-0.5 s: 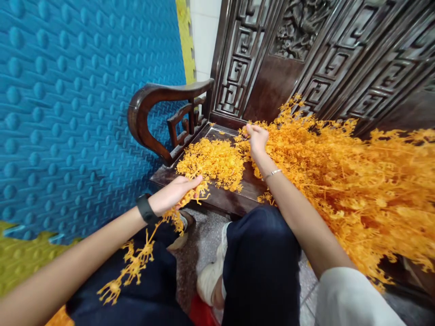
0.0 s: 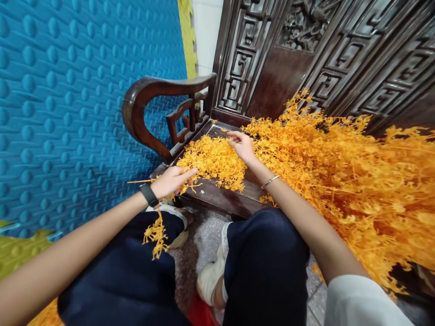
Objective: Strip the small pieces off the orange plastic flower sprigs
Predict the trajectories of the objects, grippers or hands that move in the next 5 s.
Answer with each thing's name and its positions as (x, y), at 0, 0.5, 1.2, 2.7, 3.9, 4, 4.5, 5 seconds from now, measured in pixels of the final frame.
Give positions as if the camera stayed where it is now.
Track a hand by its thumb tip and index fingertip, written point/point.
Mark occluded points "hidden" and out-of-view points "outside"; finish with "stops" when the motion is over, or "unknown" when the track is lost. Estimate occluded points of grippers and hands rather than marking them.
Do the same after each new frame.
left hand: (198, 170)/(189, 185) (199, 172)/(190, 185) (197, 171)/(187, 183) (191, 154)/(189, 167) (196, 167)/(189, 184) (196, 167)/(189, 184) (191, 160)/(191, 175) (190, 163)/(189, 173)
right hand: (229, 143)/(225, 136) (228, 143)/(231, 140) (197, 167)/(192, 162) (195, 135)/(193, 136) (217, 143)/(216, 142) (215, 143)/(214, 141) (187, 170)/(191, 167) (189, 163)/(193, 165)

